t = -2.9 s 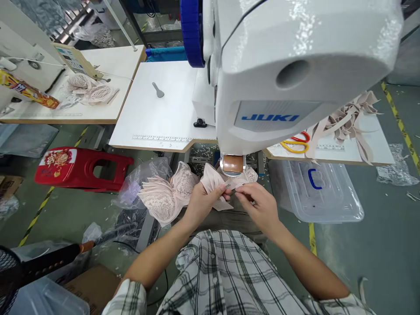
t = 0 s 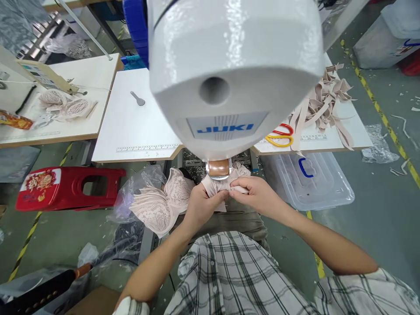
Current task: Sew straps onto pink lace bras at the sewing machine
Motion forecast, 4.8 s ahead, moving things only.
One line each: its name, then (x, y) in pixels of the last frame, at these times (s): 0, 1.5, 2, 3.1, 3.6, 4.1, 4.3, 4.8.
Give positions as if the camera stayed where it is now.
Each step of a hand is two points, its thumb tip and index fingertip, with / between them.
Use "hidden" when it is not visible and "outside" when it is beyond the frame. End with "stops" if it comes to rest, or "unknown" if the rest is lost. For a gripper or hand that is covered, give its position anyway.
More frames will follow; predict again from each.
pink lace bra: (222, 182) (211, 173) (207, 172) (200, 178) (205, 177) (211, 175) (209, 175) (221, 184)
left hand: (228, 191)/(223, 196) (217, 185)/(223, 169) (211, 186)/(224, 171) (221, 180)/(219, 173) (223, 180)/(223, 159) (223, 182)/(222, 161) (220, 182)/(219, 162) (243, 209)/(230, 184)
right hand: (231, 191)/(233, 197) (226, 163)/(222, 170) (233, 167)/(222, 170) unknown

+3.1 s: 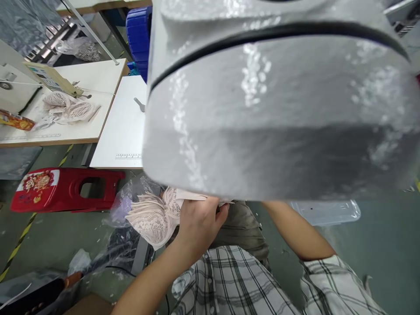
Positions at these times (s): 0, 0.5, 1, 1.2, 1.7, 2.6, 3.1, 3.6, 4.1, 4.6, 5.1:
pink lace bra: (200, 197) (206, 196) (213, 196) (211, 194) (223, 207) (221, 207) (220, 204) (232, 200) (219, 208) (218, 206) (215, 206)
red and yellow scissors: (286, 155) (286, 155) (286, 155) (286, 155) (286, 155) (286, 155) (286, 155) (276, 150) (265, 229) (241, 229) (240, 229)
left hand: (223, 200)/(221, 193) (225, 201)/(226, 180) (225, 203)/(225, 181) (222, 203)/(222, 182) (245, 235)/(233, 211) (220, 210)/(219, 223) (216, 208)/(218, 220) (222, 204)/(215, 213) (214, 206)/(213, 214) (214, 212)/(212, 223) (211, 207)/(210, 217)

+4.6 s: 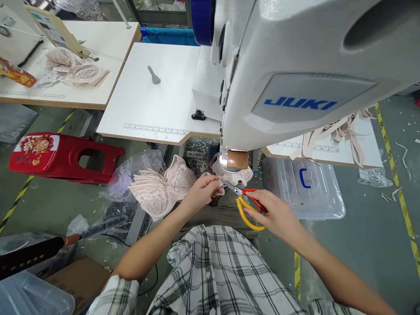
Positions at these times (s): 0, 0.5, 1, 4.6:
pink lace bra: (228, 178) (226, 177) (225, 177) (210, 173)
red and yellow scissors: (246, 201) (245, 201) (239, 195) hidden
left hand: (223, 183)/(220, 192) (222, 176)/(218, 187) (219, 174)/(215, 186) (225, 185)/(224, 161)
right hand: (248, 206)/(244, 196) (246, 211)/(244, 197) (239, 199)/(235, 190) (253, 136)/(248, 136)

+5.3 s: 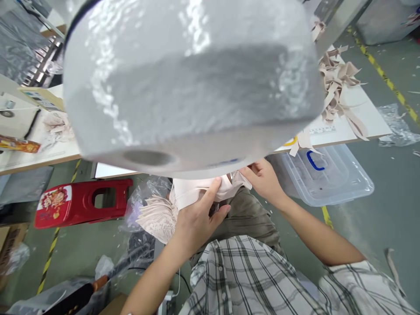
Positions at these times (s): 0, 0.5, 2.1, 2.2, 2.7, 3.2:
pink lace bra: (207, 188) (205, 186) (254, 179) (244, 179) (237, 177) (237, 177)
pink lace bra: hidden hidden (173, 211) (173, 211) (169, 236) (284, 234)
left hand: (223, 204)/(217, 179) (224, 204)/(198, 172) (225, 193)/(227, 185) (212, 199)/(212, 191) (170, 235)/(169, 254) (254, 199)/(247, 206)
right hand: (238, 165)/(236, 166) (234, 176)/(235, 171) (296, 176)/(304, 171) (272, 184)/(275, 173) (194, 242)/(190, 227) (284, 183)/(286, 183)

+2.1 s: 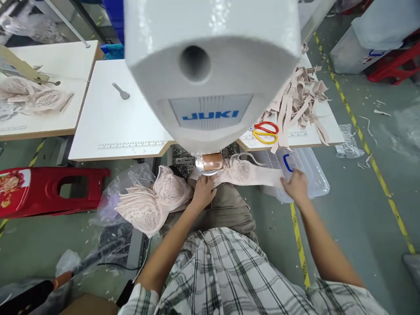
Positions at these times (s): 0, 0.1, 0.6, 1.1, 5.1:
pink lace bra: (238, 173) (229, 173) (223, 170) (223, 170) hidden
pink lace bra: (161, 194) (161, 194) (154, 217) (262, 212) (217, 179)
left hand: (211, 183)/(214, 175) (198, 187)/(198, 180) (154, 218)/(151, 236) (238, 184)/(231, 191) (207, 168)/(215, 166)
right hand: (274, 170)/(280, 167) (253, 176)/(257, 167) (178, 224)/(175, 211) (264, 169)/(266, 170) (212, 138)/(216, 139)

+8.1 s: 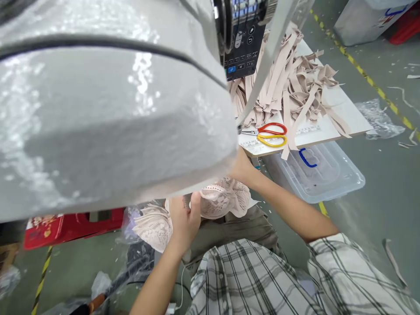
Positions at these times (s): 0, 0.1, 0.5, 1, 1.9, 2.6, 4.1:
pink lace bra: (218, 199) (215, 199) (212, 207) (212, 205) (235, 203) (219, 210) (228, 211)
left hand: (196, 191)/(195, 186) (191, 187)/(195, 190) (193, 187)/(189, 204) (196, 188)/(195, 200) (207, 220)/(200, 226) (206, 209)/(212, 207) (210, 218)/(213, 223)

